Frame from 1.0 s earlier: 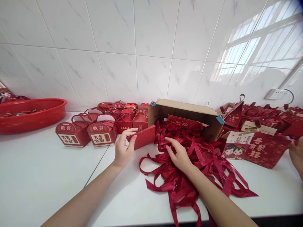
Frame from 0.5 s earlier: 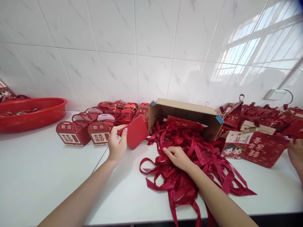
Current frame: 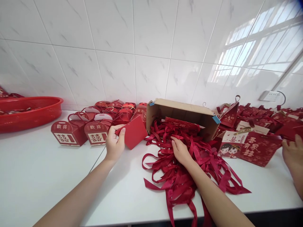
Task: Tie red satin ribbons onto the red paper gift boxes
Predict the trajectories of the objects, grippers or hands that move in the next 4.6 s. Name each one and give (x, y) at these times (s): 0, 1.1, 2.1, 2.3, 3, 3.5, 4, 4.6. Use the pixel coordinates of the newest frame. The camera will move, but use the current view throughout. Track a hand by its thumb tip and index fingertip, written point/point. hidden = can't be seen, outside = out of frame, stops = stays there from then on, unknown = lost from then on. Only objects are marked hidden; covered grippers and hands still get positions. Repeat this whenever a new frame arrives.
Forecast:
plain red paper gift box: (134, 132) (134, 132) (134, 132) (134, 132) (134, 138) stops
small gold fastener: hidden hidden hidden hidden (166, 149) (159, 164) hidden hidden
left hand: (124, 129)/(123, 127) (125, 128)/(123, 126) (125, 129)/(124, 127) (125, 129)/(124, 127) (151, 156)/(156, 154) (154, 160)/(154, 160) (155, 162)/(157, 158) (133, 137)/(125, 128)
right hand: (173, 141)/(171, 137) (178, 137)/(176, 134) (164, 153)/(163, 143) (167, 150)/(166, 146) (168, 150)/(164, 146) (159, 167)/(158, 161) (160, 166)/(157, 170) (157, 170)/(154, 172)

